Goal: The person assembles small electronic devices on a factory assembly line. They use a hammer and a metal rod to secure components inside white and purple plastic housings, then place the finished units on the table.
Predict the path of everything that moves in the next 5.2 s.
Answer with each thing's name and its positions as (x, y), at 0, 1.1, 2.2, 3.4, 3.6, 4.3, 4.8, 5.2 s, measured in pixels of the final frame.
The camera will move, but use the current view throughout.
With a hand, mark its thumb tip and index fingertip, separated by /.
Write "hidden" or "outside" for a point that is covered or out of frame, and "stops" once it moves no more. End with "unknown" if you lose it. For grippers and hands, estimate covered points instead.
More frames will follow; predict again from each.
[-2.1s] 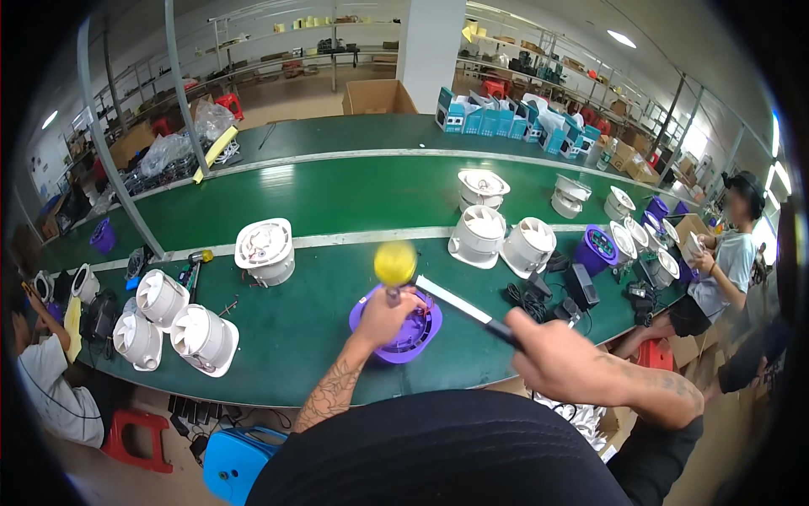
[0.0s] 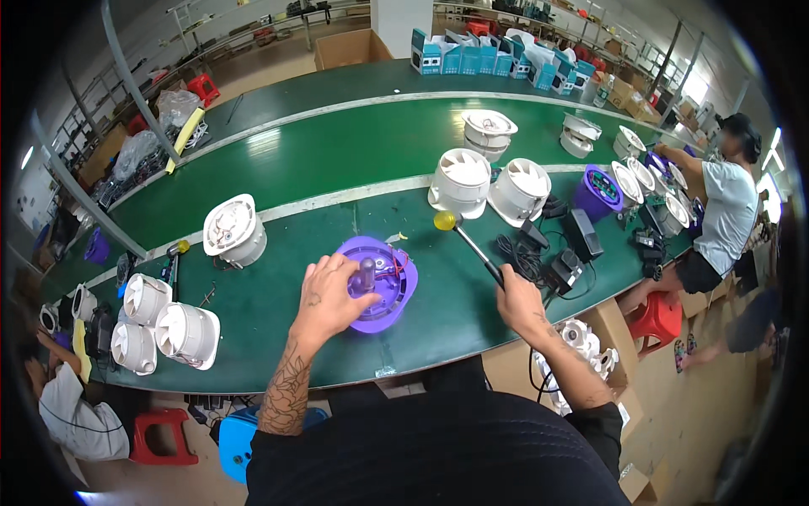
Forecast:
yellow-faced mallet with black grip: (475, 250) (464, 263) (464, 263) (464, 263) (464, 263) (466, 262) (456, 254) (444, 244)
screwdriver with translucent red handle: (364, 277) (285, 320) (209, 271) (325, 285) (316, 292) hidden hidden hidden
purple plastic housing: (374, 285) (368, 289) (390, 133) stops
white plastic fan housing: (234, 229) (234, 229) (229, 232) (370, 273) (370, 273) (433, 218) (467, 189) (360, 292)
left hand: (373, 295)/(359, 278) (294, 303)/(306, 306) (203, 251)/(210, 262) (346, 258)/(360, 282) (335, 264)/(350, 295) (338, 284)/(339, 275) (347, 278)/(356, 276) (359, 267)/(365, 273)
right hand: (500, 286)/(505, 277) (388, 273)/(400, 246) (246, 221)/(254, 221) (456, 293)/(446, 296) (458, 292)/(448, 295) (464, 289)/(461, 283) (483, 301)/(477, 288) (475, 325)/(464, 304)

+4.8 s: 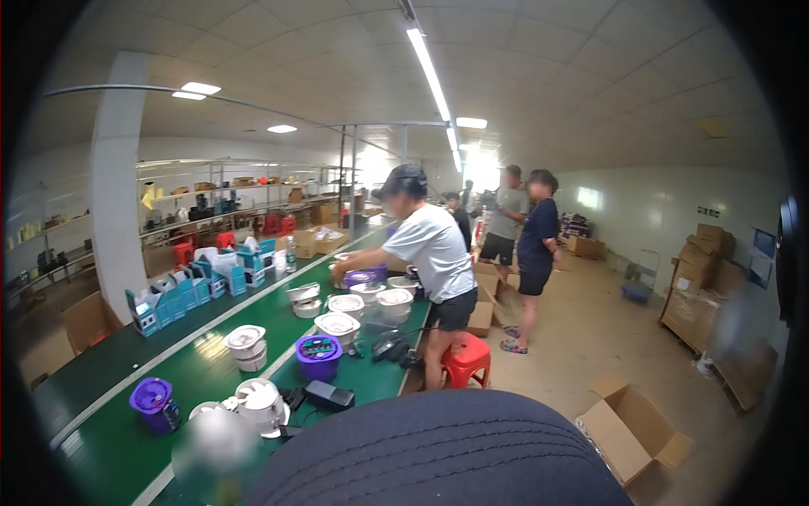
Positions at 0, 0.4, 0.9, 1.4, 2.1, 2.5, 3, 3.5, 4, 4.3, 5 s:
yellow-faced mallet with black grip: (252, 488) (233, 489) outside (199, 485) outside (204, 492) (195, 493) outside (180, 466) (172, 492) outside
white plastic fan housing: (217, 440) outside stops
right hand: outside/(283, 502) outside outside outside outside outside outside outside outside/(246, 497) outside outside

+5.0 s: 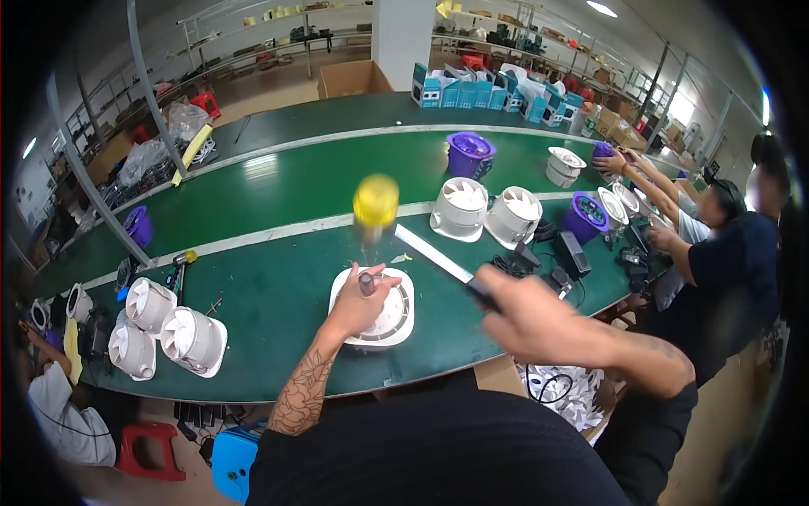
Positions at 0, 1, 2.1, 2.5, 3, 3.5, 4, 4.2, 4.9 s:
yellow-faced mallet with black grip: (436, 258) (485, 236) (451, 265) stops
screwdriver with translucent red handle: (368, 286) (360, 302) (335, 317) (347, 309) (369, 296) (353, 295) (310, 288) (291, 277) (283, 208)
white plastic fan housing: (373, 307) (379, 307) (366, 297) (378, 299) (383, 312) (369, 294) (397, 258) (402, 224) (390, 161)
white fan impeller: hidden hidden hidden (393, 312) (405, 303) (389, 292) (354, 283) (323, 260) (304, 193)
white plastic ring: hidden hidden (366, 330) (386, 343) (389, 334) (391, 324) (394, 314) (395, 293) (372, 181)
left hand: (385, 283)/(395, 287) (383, 304)/(376, 298) (352, 317)/(355, 310) (362, 309)/(355, 303) (393, 319)/(380, 301) (375, 305)/(358, 280) (316, 277)/(321, 275) (289, 255)/(299, 254) (289, 188)/(291, 196)
right hand: (490, 317)/(490, 296) (501, 284)/(502, 273) (395, 289)/(401, 271) (426, 282)/(433, 260) (427, 298)/(431, 268) (428, 302)/(419, 283) (433, 264)/(428, 240) (424, 223)/(424, 206) (398, 158)/(405, 166)

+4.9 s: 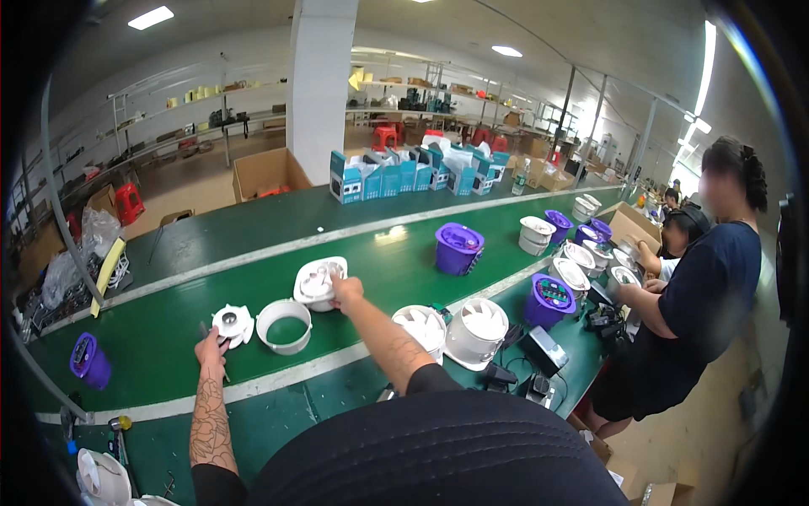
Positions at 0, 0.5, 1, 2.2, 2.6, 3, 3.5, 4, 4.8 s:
screwdriver with translucent red handle: (212, 348) (338, 347) (351, 351) (194, 415) (425, 366) (421, 343) (173, 448) (179, 487) outside
white plastic fan housing: (321, 282) (367, 277) stops
white fan impeller: (233, 324) (250, 317) stops
white fan unit with circuit board: (418, 333) (414, 342) (401, 339) (312, 487) stops
white fan unit with circuit board: (475, 333) (475, 333) (475, 333) (475, 333) (459, 334) (468, 320) (208, 441) (204, 471) (217, 490)
left hand: (214, 325)/(218, 333) (347, 352)/(348, 352) (363, 327)/(369, 336) (237, 427)/(238, 401) (438, 332)/(443, 339) (424, 311)/(436, 315) (162, 421)/(176, 406) (193, 487)/(181, 471) outside
right hand: (330, 275)/(339, 281) (397, 304)/(408, 307) (385, 310)/(399, 316) (493, 340)/(491, 337) (457, 306)/(461, 317) (482, 296)/(477, 293) (260, 472)/(205, 398) (249, 492)/(221, 471) (362, 483)/(356, 458)

